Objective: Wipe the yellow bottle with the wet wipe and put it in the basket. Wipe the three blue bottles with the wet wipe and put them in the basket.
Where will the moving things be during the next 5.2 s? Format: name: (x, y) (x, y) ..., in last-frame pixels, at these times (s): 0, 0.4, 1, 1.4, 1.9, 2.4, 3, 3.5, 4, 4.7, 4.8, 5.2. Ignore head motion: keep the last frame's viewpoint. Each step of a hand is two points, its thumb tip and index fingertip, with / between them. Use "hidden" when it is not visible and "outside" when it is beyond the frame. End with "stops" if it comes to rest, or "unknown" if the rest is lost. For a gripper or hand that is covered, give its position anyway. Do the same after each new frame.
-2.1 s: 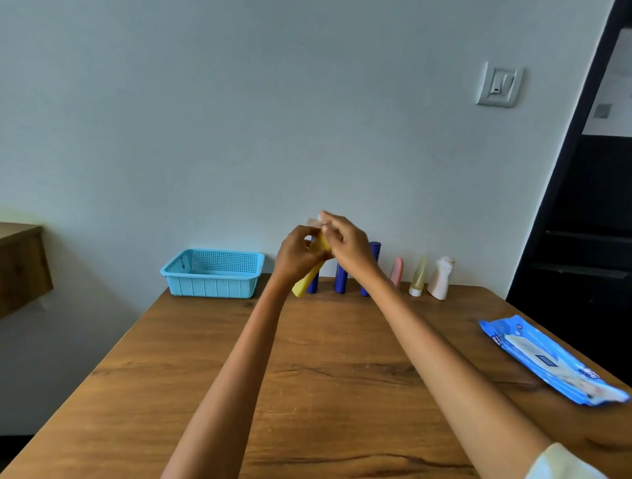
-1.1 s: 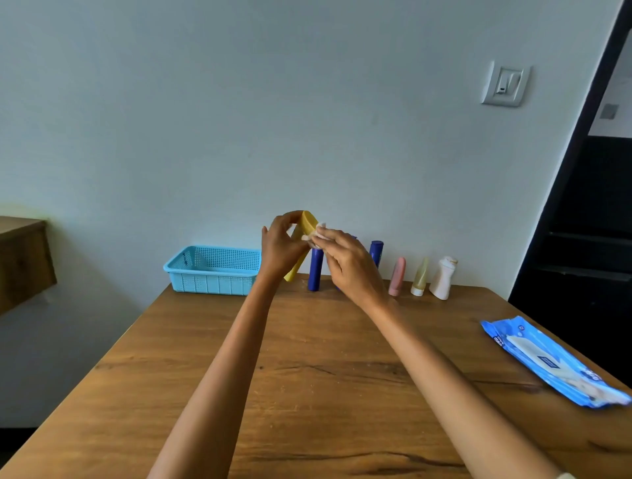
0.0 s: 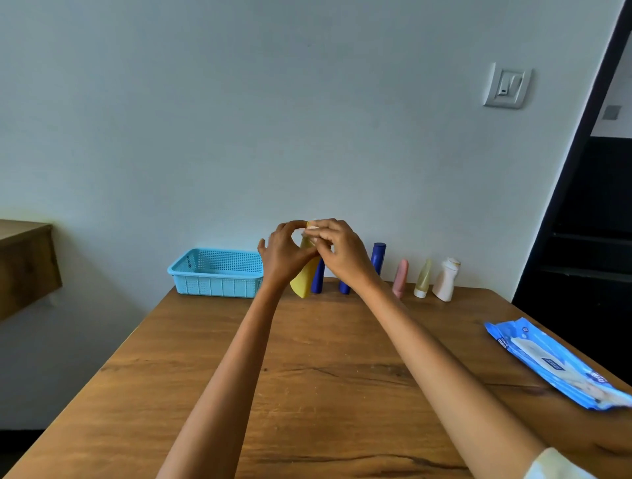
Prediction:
yellow bottle: (307, 263) (314, 258) (293, 253) (274, 255) (214, 235) (200, 249) stops
crumpled white wet wipe: (310, 232) (316, 222) (298, 248) (306, 295) (252, 261) (236, 248) (243, 248) (310, 216) (350, 220) (320, 330) (320, 338) (331, 346)
dark blue bottle: (319, 275) (319, 275) (319, 275) (319, 275) (319, 275) (319, 275) (319, 275) (319, 275) (332, 258) (312, 308) (311, 309) (307, 284)
left hand: (320, 240)/(306, 223) (319, 229)/(310, 224) (287, 223)/(283, 228) (281, 221)/(260, 225) (224, 214)/(195, 196) (211, 230)/(190, 223) (217, 227)/(187, 217) (311, 247)/(299, 237) (332, 248)/(323, 246) (310, 276)/(303, 270) (310, 278)/(304, 271) (308, 258)/(301, 253)
right hand: (315, 237)/(305, 228) (321, 234)/(319, 217) (308, 263)/(300, 243) (310, 276)/(302, 283) (248, 250)/(245, 259) (239, 244)/(236, 243) (251, 252)/(247, 245) (314, 221)/(310, 213) (353, 228)/(353, 215) (330, 320)/(324, 318) (328, 326)/(325, 327) (342, 277)/(346, 279)

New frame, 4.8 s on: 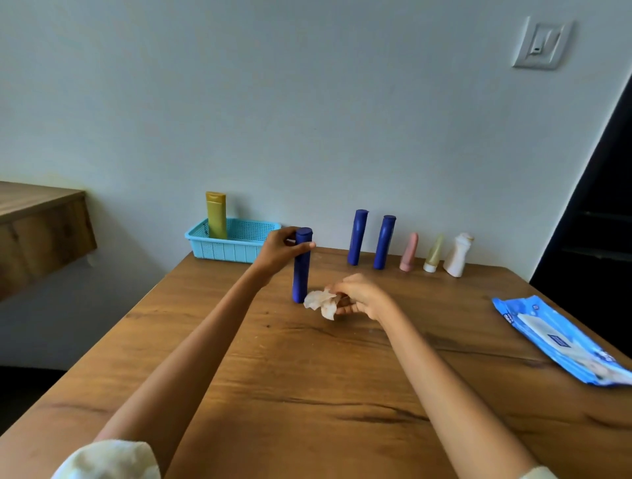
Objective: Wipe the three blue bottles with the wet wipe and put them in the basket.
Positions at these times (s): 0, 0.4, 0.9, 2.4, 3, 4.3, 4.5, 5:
dark blue bottle: (301, 266) (303, 247) (313, 228) (302, 249) stops
dark blue bottle: (357, 237) (357, 237) (356, 239) (342, 254) stops
dark blue bottle: (384, 242) (384, 242) (384, 242) (383, 240) (384, 251) (386, 269) stops
small pink bottle: (409, 252) (409, 252) (409, 252) (409, 252) (409, 252) (417, 258) (419, 259) (427, 275)
pale yellow tube with white cap: (433, 254) (433, 254) (433, 254) (433, 254) (433, 254) (437, 253) (442, 256) (447, 277)
left hand: (314, 244)/(308, 238) (313, 226)/(307, 221) (324, 208)/(315, 204) (373, 205)/(375, 192) (374, 216)/(377, 207) (420, 239)/(422, 234) (421, 243)/(425, 232) (441, 266)/(433, 251)
right hand: (330, 291)/(327, 293) (347, 246)/(352, 249) (356, 214)/(370, 203) (388, 215)/(392, 205) (377, 229)/(381, 221) (445, 238)/(445, 244) (450, 239)/(449, 241) (445, 253)/(454, 258)

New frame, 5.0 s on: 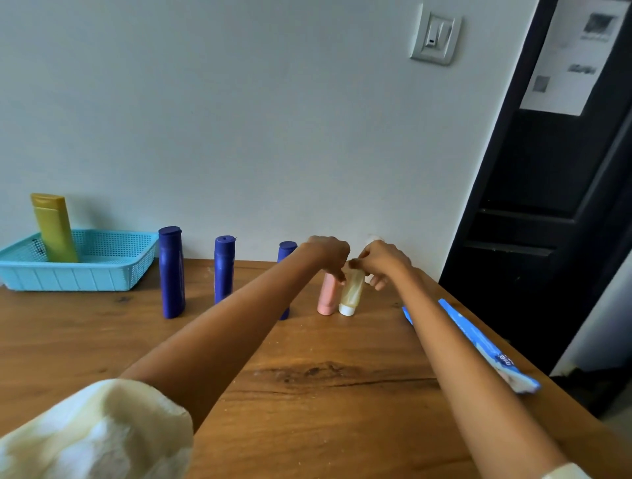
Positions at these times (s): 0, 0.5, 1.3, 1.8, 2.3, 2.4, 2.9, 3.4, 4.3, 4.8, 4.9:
crumpled white wet wipe: (206, 350) (206, 350) (206, 350) (206, 350) (203, 356) (202, 353) (225, 239) (205, 203) (150, 201) (144, 225) (164, 232)
dark blue bottle: (172, 273) (172, 273) (172, 273) (172, 273) (172, 273) (172, 273) (176, 273) (185, 235) (163, 223) (160, 218) (157, 215)
white bottle: (373, 259) (373, 259) (386, 299) (379, 296) stops
left hand: (347, 278)/(340, 259) (354, 239)/(345, 228) (337, 233)/(345, 226) (239, 272)/(258, 264) (152, 256)/(123, 234) (167, 257)/(141, 233) (181, 244)/(178, 232) (158, 194)/(171, 191) (139, 167)/(156, 171) (135, 165)/(149, 171) (128, 163)/(141, 165)
right hand: (350, 262)/(361, 267) (364, 241)/(371, 228) (382, 278)/(394, 262) (271, 300)/(269, 305) (208, 352)/(199, 348) (210, 339)/(200, 339) (238, 231)/(232, 225) (211, 215)/(213, 186) (147, 196)/(156, 187) (140, 220)/(148, 208) (160, 226)/(169, 219)

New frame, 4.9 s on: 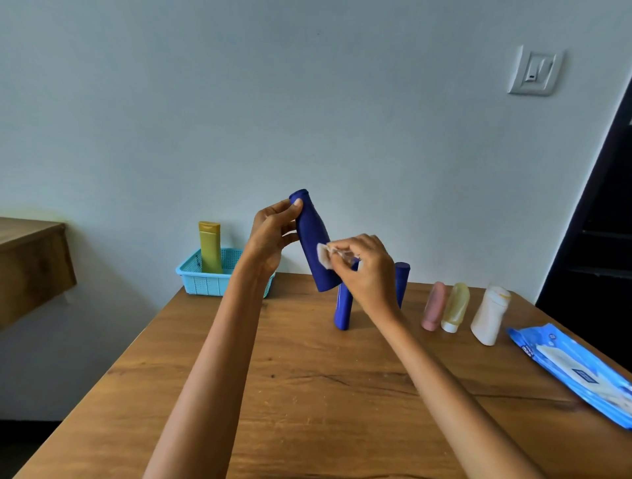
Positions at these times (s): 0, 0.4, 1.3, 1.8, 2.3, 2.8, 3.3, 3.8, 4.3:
crumpled white wet wipe: (327, 255) (301, 257) (313, 272) (315, 234) (326, 229) (315, 206) (307, 198) (290, 196) (296, 205)
dark blue bottle: (315, 241) (308, 231) (293, 233) (303, 247) (308, 251) (309, 243) (308, 243) (296, 237) (295, 243)
left hand: (303, 204)/(310, 204) (295, 200)/(302, 202) (274, 198)/(274, 200) (301, 201)/(281, 203) (298, 208)/(311, 217) (305, 197)/(314, 201) (305, 195)/(312, 201) (290, 190)/(297, 197) (297, 198)/(302, 201)
right hand: (330, 251)/(332, 245) (307, 249)/(302, 239) (316, 265)/(317, 259) (300, 241)/(308, 220) (317, 239)/(312, 237) (315, 213)/(316, 193) (312, 189)/(315, 184) (292, 191)/(296, 186) (301, 204)/(301, 200)

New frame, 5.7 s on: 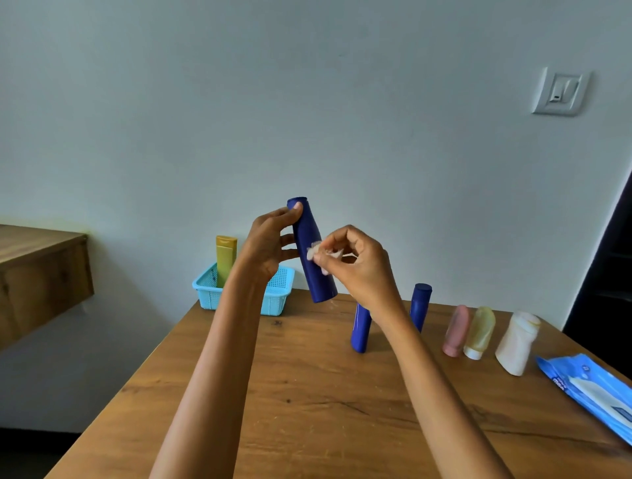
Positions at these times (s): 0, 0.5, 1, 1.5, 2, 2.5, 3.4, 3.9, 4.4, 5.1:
crumpled white wet wipe: (320, 254) (327, 260) (342, 275) (333, 241) (332, 271) (320, 265) (362, 234) (334, 280) (326, 280) (333, 264)
dark blue bottle: (311, 250) (308, 242) (316, 243) (340, 260) (314, 256) (301, 236) (345, 272) (310, 240) (315, 228) (316, 248)
left hand: (303, 205)/(306, 211) (294, 200)/(298, 205) (304, 202)/(306, 207) (339, 214)/(328, 218) (312, 214)/(296, 216) (294, 200)/(280, 203) (347, 232)/(353, 226) (296, 198)/(299, 193) (311, 194)/(300, 176) (317, 205)/(313, 198)
right hand: (312, 252)/(323, 250) (317, 268)/(327, 244) (328, 271)/(335, 264) (339, 240)/(335, 220) (328, 266)/(328, 259) (319, 271)/(316, 262) (362, 233)/(353, 227) (338, 269)/(333, 279) (328, 270)/(327, 275) (335, 265)/(326, 282)

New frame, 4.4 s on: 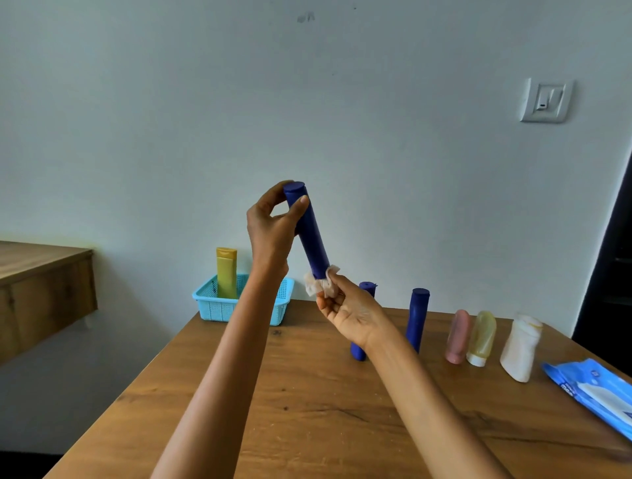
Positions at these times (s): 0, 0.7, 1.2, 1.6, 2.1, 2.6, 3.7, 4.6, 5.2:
crumpled white wet wipe: (321, 283) (328, 267) (349, 222) (307, 204) (297, 184) (300, 199) (288, 229) (292, 268) (292, 238)
dark blue bottle: (309, 232) (310, 251) (315, 258) (297, 244) (291, 248) (287, 251) (289, 246) (279, 244) (282, 246)
left hand: (304, 198)/(293, 183) (310, 209)/(306, 202) (347, 226)/(343, 210) (316, 223)/(306, 207) (309, 219)/(302, 206) (301, 212)/(290, 203) (277, 203)/(278, 203) (263, 209)/(258, 213) (266, 209)/(266, 209)
right hand: (323, 273)/(323, 279) (330, 268)/(321, 285) (354, 220)/(355, 213) (304, 196)/(311, 215) (292, 177)/(304, 206) (296, 192)/(299, 203) (294, 243)/(293, 217) (299, 282)/(286, 265) (294, 241)/(292, 230)

